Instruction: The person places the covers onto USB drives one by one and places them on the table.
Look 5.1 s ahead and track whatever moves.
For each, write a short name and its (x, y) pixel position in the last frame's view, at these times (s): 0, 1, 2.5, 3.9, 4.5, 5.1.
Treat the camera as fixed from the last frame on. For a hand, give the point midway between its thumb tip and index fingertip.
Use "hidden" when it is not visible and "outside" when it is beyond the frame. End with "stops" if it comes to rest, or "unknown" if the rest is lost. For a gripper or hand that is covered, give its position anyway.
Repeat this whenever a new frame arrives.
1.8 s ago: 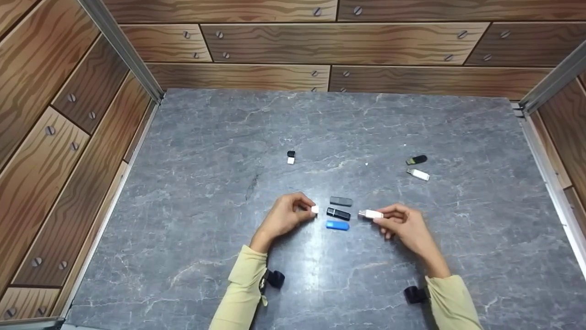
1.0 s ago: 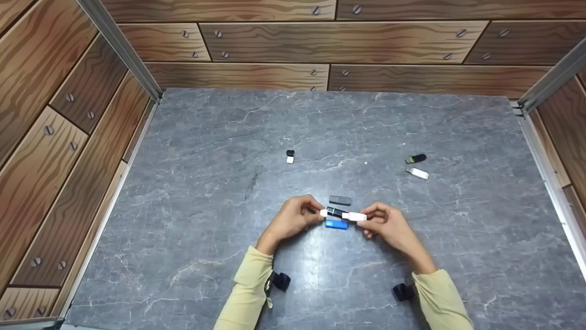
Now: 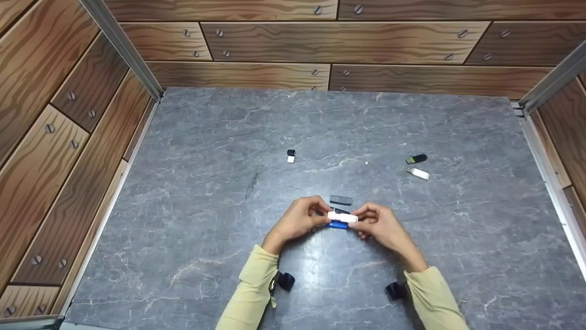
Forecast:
white USB drive: (347, 218) (346, 218) (349, 200) (345, 188) stops
white USB cap: (331, 215) (335, 216) (337, 200) (334, 187) stops
left hand: (338, 220) (342, 220) (343, 205) (340, 191) (338, 190) (315, 177)
right hand: (358, 225) (356, 224) (360, 206) (355, 193) (355, 193) (369, 188)

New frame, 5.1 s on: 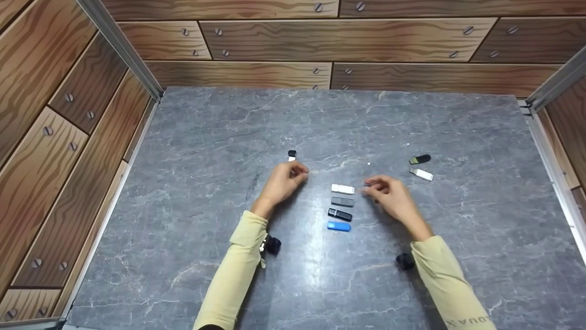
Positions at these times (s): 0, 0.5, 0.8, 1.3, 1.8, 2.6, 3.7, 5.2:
white USB drive: (424, 175) (424, 175) (424, 175) (424, 175) (423, 174) (423, 174) (422, 177) (400, 186)
white USB cap: (291, 159) (291, 159) (291, 159) (291, 159) (292, 160) (292, 160) (290, 160) (306, 175)
left hand: (316, 178) (301, 170) (297, 170) (297, 168) (298, 166) (300, 166) (299, 166) (314, 182)
right hand: (371, 190) (402, 189) (414, 188) (427, 186) (431, 184) (431, 184) (430, 185) (408, 192)

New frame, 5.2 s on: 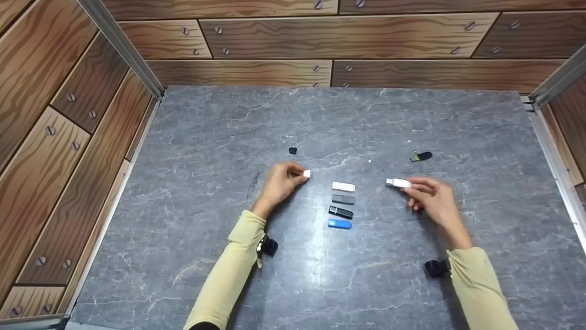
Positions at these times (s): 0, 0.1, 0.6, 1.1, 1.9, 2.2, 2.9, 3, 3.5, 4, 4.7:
white USB drive: (401, 183) (397, 184) (388, 187) (375, 189) (358, 193) (354, 192) (347, 193) (347, 193) (346, 189) stops
white USB cap: (307, 173) (310, 175) (320, 180) (325, 184) (335, 190) (335, 191) (335, 191) (335, 191) (335, 188) stops
left hand: (314, 180) (317, 181) (327, 186) (332, 190) (341, 195) (341, 195) (342, 197) (342, 197) stops
right hand: (409, 189) (406, 190) (397, 193) (386, 195) (369, 199) (365, 198) (358, 199) (358, 199) (357, 194) stops

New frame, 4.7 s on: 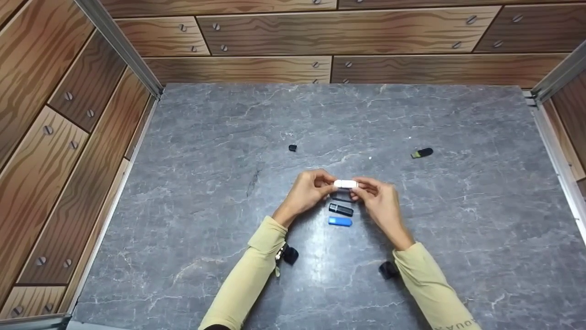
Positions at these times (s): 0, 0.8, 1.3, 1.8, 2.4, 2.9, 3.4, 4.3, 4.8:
white USB drive: (348, 184) (349, 174) stops
white USB cap: (337, 183) (339, 172) stops
left hand: (344, 190) (344, 177) (343, 176) (343, 177) (339, 173) (314, 162) (301, 158) (297, 152) (299, 152)
right hand: (359, 188) (361, 178) (359, 177) (359, 178) (362, 177) (383, 172) (407, 167) (434, 157) (432, 156)

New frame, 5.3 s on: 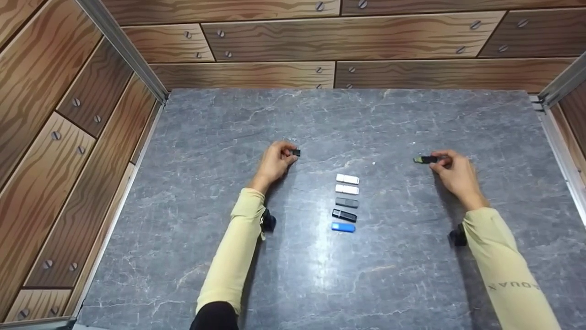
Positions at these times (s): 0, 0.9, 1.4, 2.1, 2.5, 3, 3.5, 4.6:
black and green USB drive: (427, 159) (427, 158) (412, 158) (381, 163) (370, 163) (360, 164) (357, 165) (355, 165)
black USB cap: (296, 152) (297, 152) (304, 157) (327, 160) (336, 161) (341, 162) (343, 163) (345, 164)
left hand: (304, 158) (306, 158) (313, 161) (335, 166) (343, 168) (347, 168) stops
right hand: (436, 164) (436, 165) (422, 165) (393, 170) (381, 170) (371, 171) (369, 171) (366, 170)

